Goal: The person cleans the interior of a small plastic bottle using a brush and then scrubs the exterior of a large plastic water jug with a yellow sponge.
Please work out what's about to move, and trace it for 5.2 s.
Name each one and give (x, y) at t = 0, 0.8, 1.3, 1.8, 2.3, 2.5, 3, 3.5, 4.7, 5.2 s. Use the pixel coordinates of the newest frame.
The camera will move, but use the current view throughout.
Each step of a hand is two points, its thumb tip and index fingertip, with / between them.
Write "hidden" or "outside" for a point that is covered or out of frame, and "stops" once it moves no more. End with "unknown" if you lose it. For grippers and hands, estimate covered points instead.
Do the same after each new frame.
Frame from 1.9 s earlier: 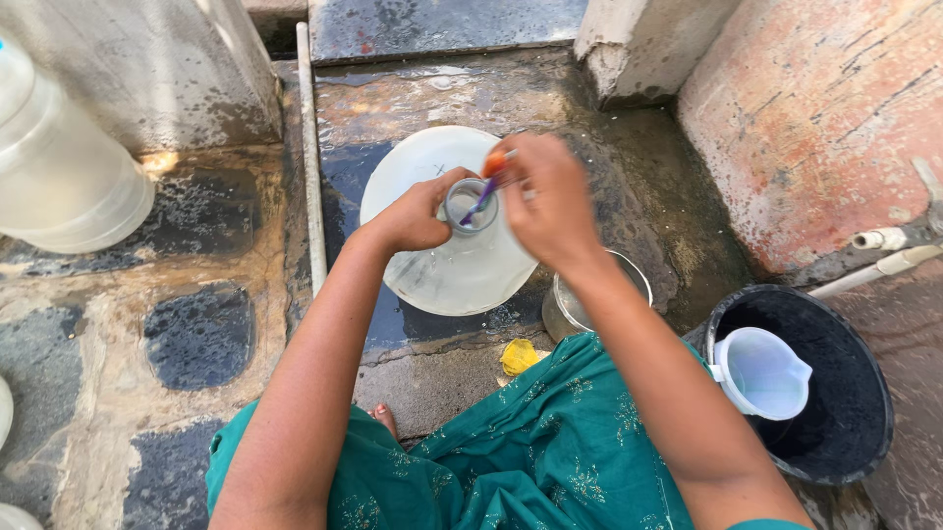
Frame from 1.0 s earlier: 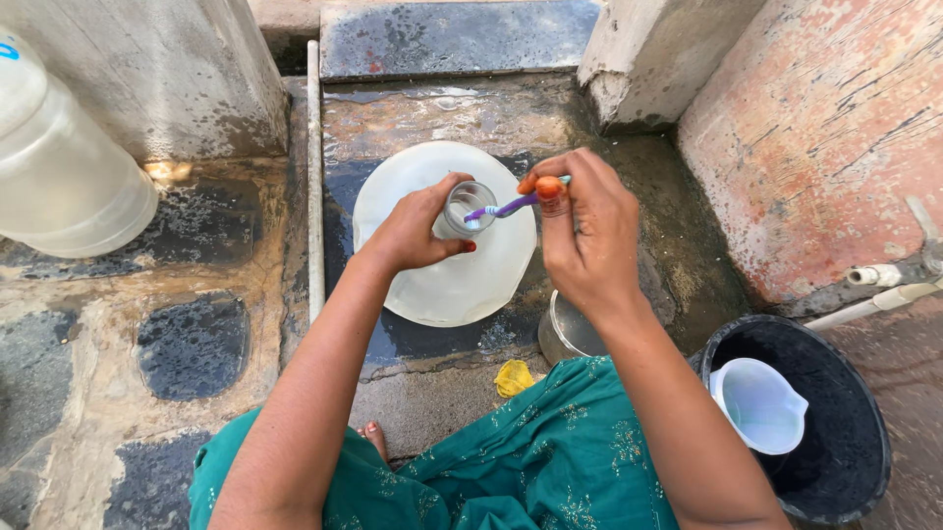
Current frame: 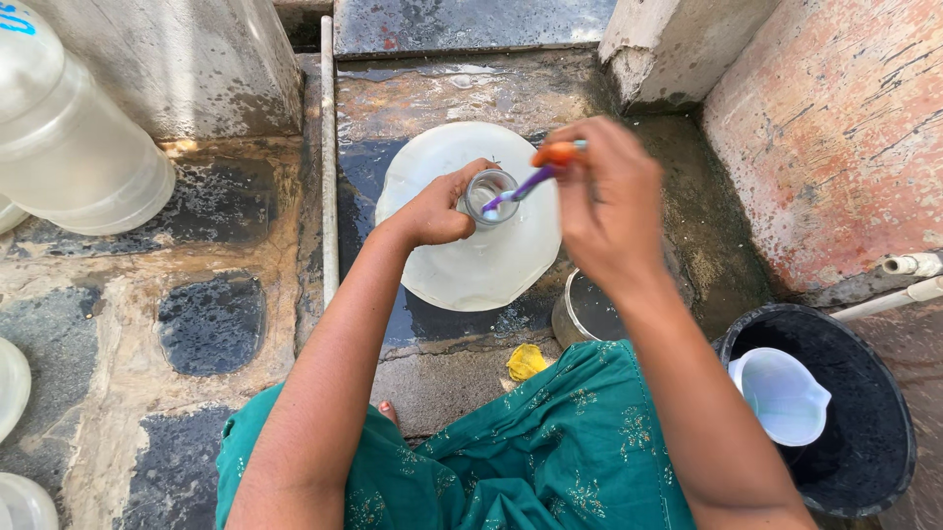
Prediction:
purple toothbrush: (533, 181) (497, 194) (505, 196) (499, 201) (516, 192) (503, 198) (512, 189) (506, 177) (552, 169) (560, 177)
left hand: (463, 224)/(501, 175) (467, 229)/(500, 182) (469, 240)/(502, 190) (469, 236)/(499, 190) (492, 228)/(481, 159) (503, 225)/(486, 160) (493, 245)/(501, 178) (481, 232)/(500, 179) (478, 228)/(498, 175) (478, 234)/(502, 186)
right hand: (562, 155)/(550, 164) (506, 170)/(500, 171) (525, 171)/(512, 174) (509, 182)/(504, 177) (540, 181)/(539, 170) (508, 198)/(508, 182) (519, 166)/(517, 163) (514, 152)/(508, 154) (587, 126)/(572, 151) (592, 147)/(583, 159)

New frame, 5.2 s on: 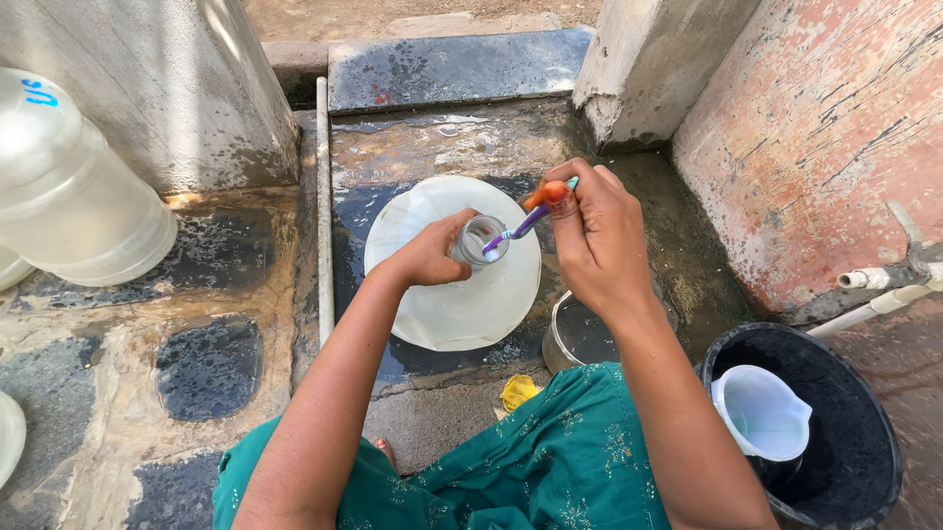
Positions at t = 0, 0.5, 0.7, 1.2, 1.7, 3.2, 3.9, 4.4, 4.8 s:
purple toothbrush: (530, 219) (527, 226) (498, 233) (496, 238) (507, 229) (507, 226) (473, 237) (485, 238) (505, 241)
left hand: (463, 271)/(485, 226) (471, 266)/(472, 205) (470, 267)/(471, 205) (491, 265)/(477, 204) (446, 258)/(478, 212) (441, 263)/(478, 230) (440, 260)/(475, 209) (444, 261)/(480, 225) (450, 269)/(486, 229)
right hand: (556, 193)/(550, 203) (555, 208)/(550, 210) (505, 220)/(499, 211) (505, 225)/(499, 217) (525, 207)/(516, 216) (522, 204)/(525, 216) (474, 221)/(478, 221) (495, 220)/(496, 220) (508, 221)/(511, 223)

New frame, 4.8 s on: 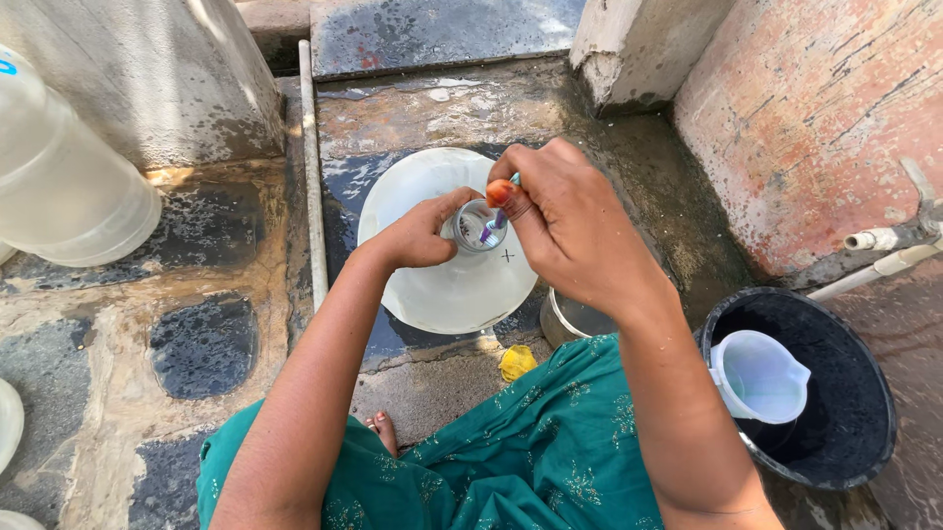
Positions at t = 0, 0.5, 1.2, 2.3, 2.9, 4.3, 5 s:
purple toothbrush: (498, 216) (489, 211) (476, 216) (472, 216) (473, 212) (481, 198) (465, 194)
left hand: (443, 246)/(479, 204) (490, 255)/(476, 188) (454, 258)/(478, 189) (448, 247)/(464, 203) (445, 240)/(463, 195) (466, 249)/(459, 196) (489, 254)/(457, 187)
right hand: (501, 195)/(504, 197) (489, 191)/(489, 194) (470, 196)/(479, 207) (475, 185)/(472, 191) (477, 183)/(476, 187) (486, 174)/(485, 184) (464, 172)/(467, 175)

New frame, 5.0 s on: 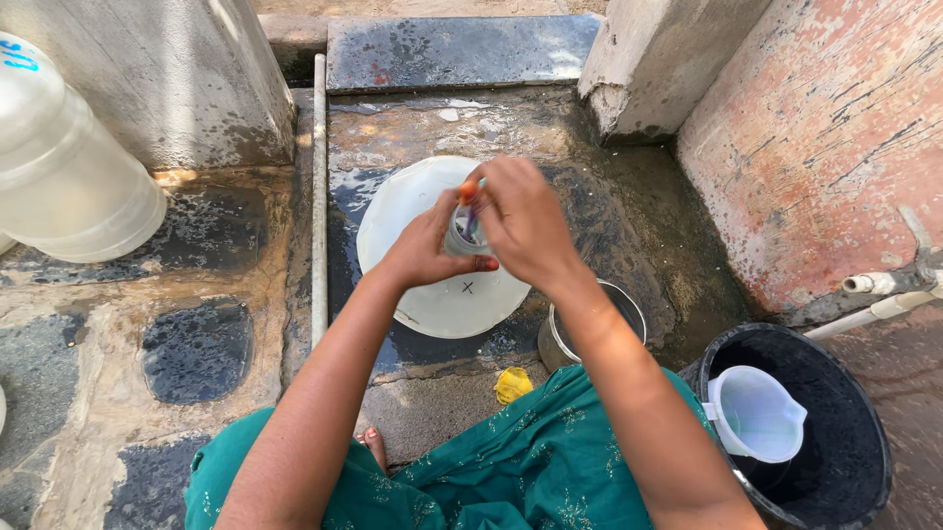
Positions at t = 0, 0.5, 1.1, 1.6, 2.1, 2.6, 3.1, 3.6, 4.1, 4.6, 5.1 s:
large translucent plastic water jug: (448, 247) (444, 251) (439, 255) (426, 259) stops
purple toothbrush: (473, 211) (480, 218) (487, 229) (477, 233) (478, 235) (473, 238) (460, 247) (471, 236) (467, 239) (476, 232) (491, 222)
left hand: (492, 270)/(463, 201) (482, 261)/(461, 193) (464, 282)/(471, 218) (461, 283)/(467, 216) (462, 285)/(468, 218) (480, 267)/(465, 208) (452, 290)/(468, 231) (455, 284)/(467, 224) (456, 278)/(463, 221) (455, 278)/(460, 224) (466, 263)/(459, 203)
right hand: (473, 188)/(476, 191) (479, 197)/(480, 198) (495, 206)/(491, 210) (487, 207)/(484, 212) (476, 209)/(480, 212) (470, 223)/(475, 220) (455, 227)/(463, 229) (478, 216)/(476, 206) (470, 221)/(464, 225) (489, 210)/(476, 212) (513, 194)/(500, 203)

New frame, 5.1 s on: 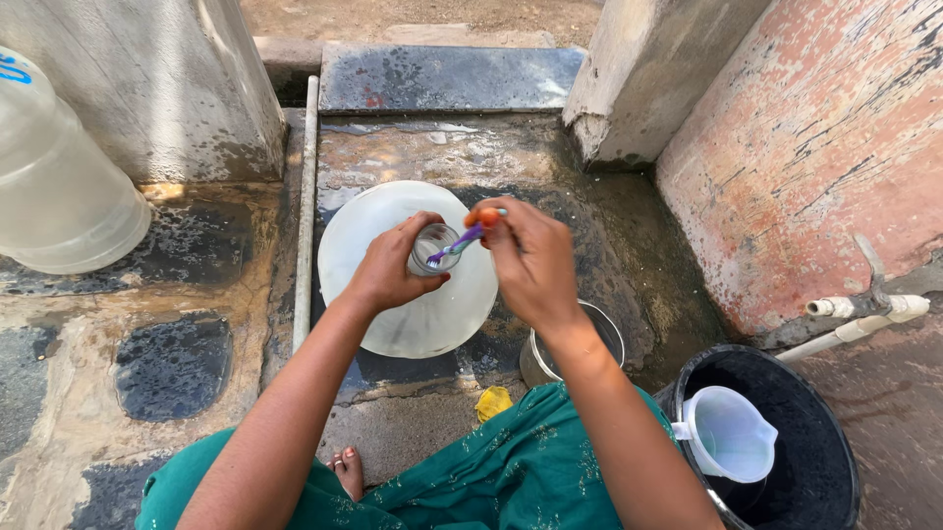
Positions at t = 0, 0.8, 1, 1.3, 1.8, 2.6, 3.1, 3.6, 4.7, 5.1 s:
purple toothbrush: (466, 240) (451, 242) (467, 240) (457, 242) (447, 249) (443, 254) (445, 248) (472, 241) (469, 240) (473, 230)
left hand: (446, 279)/(439, 221) (445, 289)/(449, 234) (463, 274)/(434, 207) (446, 285)/(447, 224) (428, 294)/(445, 235) (441, 296)/(443, 238) (461, 278)/(446, 223) (445, 292)/(465, 235) (443, 288)/(457, 231) (457, 286)/(443, 211)
right hand: (487, 214)/(475, 222) (467, 225)/(456, 221) (485, 230)/(481, 232) (469, 214)/(460, 222) (453, 225)/(448, 230) (455, 234)/(453, 239) (452, 228)/(451, 234) (497, 204)/(484, 219) (488, 208)/(481, 223) (497, 206)/(483, 211)

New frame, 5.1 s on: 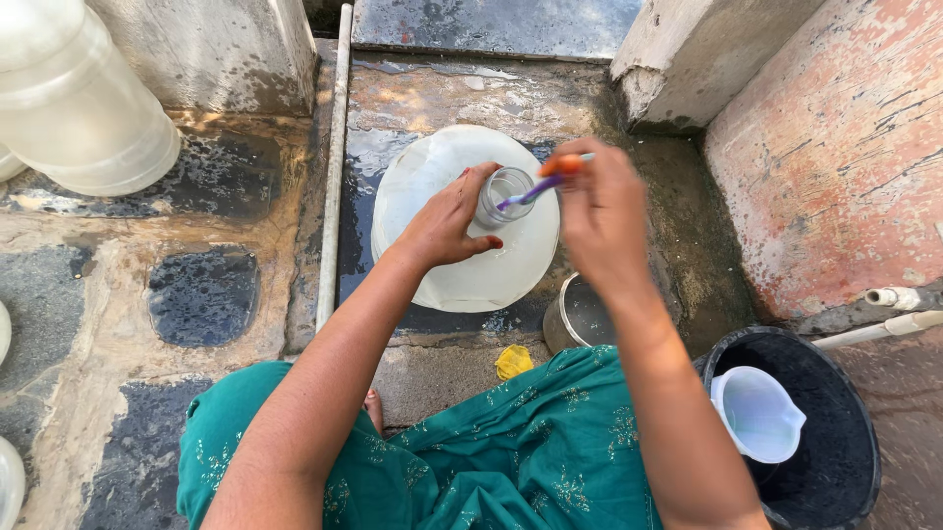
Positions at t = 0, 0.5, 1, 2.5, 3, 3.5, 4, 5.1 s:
large translucent plastic water jug: (470, 218) (461, 218) (448, 230) (460, 221) (447, 237) (458, 228) (459, 224) (453, 236)
purple toothbrush: (542, 185) (517, 190) (512, 204) (516, 204) (515, 209) (562, 194) (565, 202) (540, 210)
left hand: (501, 246)/(494, 165) (498, 234)/(492, 163) (476, 246)/(502, 180) (512, 254)/(505, 166) (477, 268)/(502, 196) (466, 265)/(499, 193) (481, 255)/(493, 178) (472, 272)/(497, 207)
right hand: (573, 161)/(555, 166) (527, 161)/(523, 175) (525, 181)/(512, 188) (518, 175)/(517, 186) (524, 183)/(516, 194) (593, 157)/(576, 175) (606, 178)/(590, 192) (573, 175)/(553, 190)

